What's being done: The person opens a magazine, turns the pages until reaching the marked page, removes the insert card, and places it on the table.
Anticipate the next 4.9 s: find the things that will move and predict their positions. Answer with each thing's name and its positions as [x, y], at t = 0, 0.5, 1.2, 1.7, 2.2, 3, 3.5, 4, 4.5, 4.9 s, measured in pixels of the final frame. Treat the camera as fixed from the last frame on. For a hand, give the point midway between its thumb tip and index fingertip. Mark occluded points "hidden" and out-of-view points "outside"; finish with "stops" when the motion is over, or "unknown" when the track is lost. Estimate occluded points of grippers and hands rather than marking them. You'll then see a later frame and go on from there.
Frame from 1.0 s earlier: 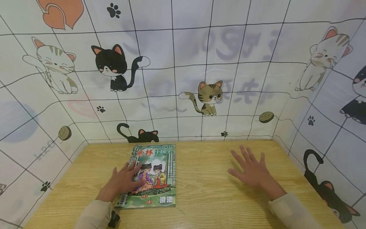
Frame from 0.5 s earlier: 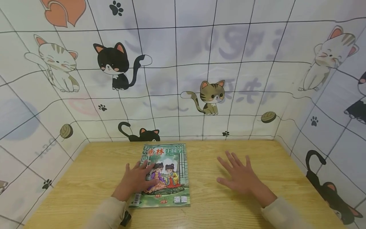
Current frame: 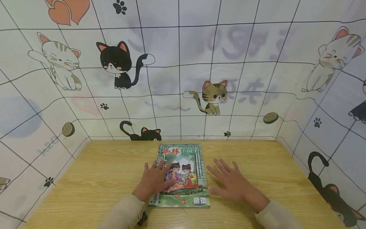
illustrated magazine with green cover: [180, 174] [192, 175] [196, 176] [197, 175] [197, 175] [197, 176] [187, 175] [179, 174] stops
left hand: [175, 173] [188, 173] [190, 178] [192, 182] [198, 193] [187, 176] [177, 184] stops
right hand: [211, 177] [211, 190] [218, 194] [217, 191] [217, 185] [221, 173] [219, 192] stops

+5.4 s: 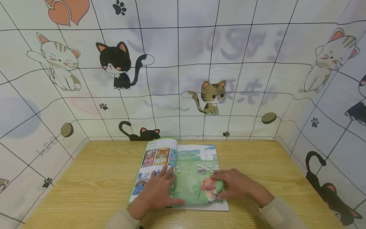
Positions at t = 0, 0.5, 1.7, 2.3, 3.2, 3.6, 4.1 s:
right hand: [216, 188] [214, 180] [219, 193] [220, 194] [220, 194] [220, 193] [217, 190]

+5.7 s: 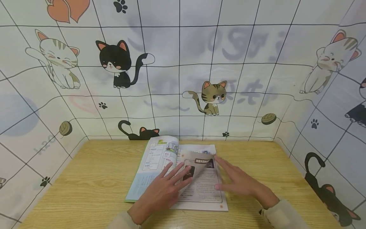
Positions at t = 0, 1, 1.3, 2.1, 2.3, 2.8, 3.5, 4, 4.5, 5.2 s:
left hand: [188, 187] [176, 192] [176, 191] [183, 195] [183, 198] [184, 192] [189, 185] [181, 191] [177, 188] [174, 186]
right hand: [217, 171] [216, 195] [216, 194] [215, 193] [214, 191] [214, 180] [219, 169] [219, 194] stops

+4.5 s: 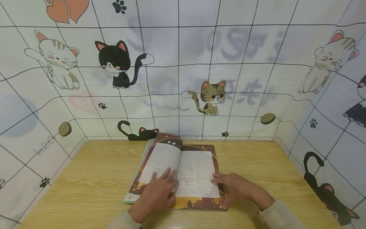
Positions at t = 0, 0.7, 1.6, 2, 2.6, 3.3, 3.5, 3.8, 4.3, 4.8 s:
left hand: [177, 188] [174, 186] [181, 191] [180, 193] [191, 188] [179, 193] [177, 193] [178, 190] [179, 190] [183, 196]
right hand: [219, 195] [218, 194] [216, 191] [213, 182] [215, 166] [218, 191] [217, 192] [217, 191] [216, 190] [215, 187]

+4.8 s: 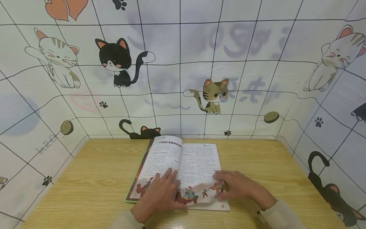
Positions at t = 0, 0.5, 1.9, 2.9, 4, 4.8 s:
left hand: [185, 196] [185, 188] [182, 189] [177, 181] stops
right hand: [217, 187] [214, 174] [219, 188] unknown

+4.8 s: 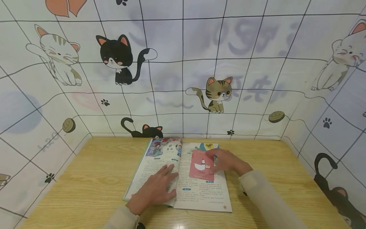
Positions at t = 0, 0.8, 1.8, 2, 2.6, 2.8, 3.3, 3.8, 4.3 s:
pink insert card: [202, 165] [203, 165] [203, 167] [204, 168] [219, 171] [227, 171] [246, 176] [250, 181] [251, 181]
right hand: [210, 162] [211, 164] [216, 159] [217, 158] [230, 157] [238, 157] [255, 160] [259, 168] [256, 171]

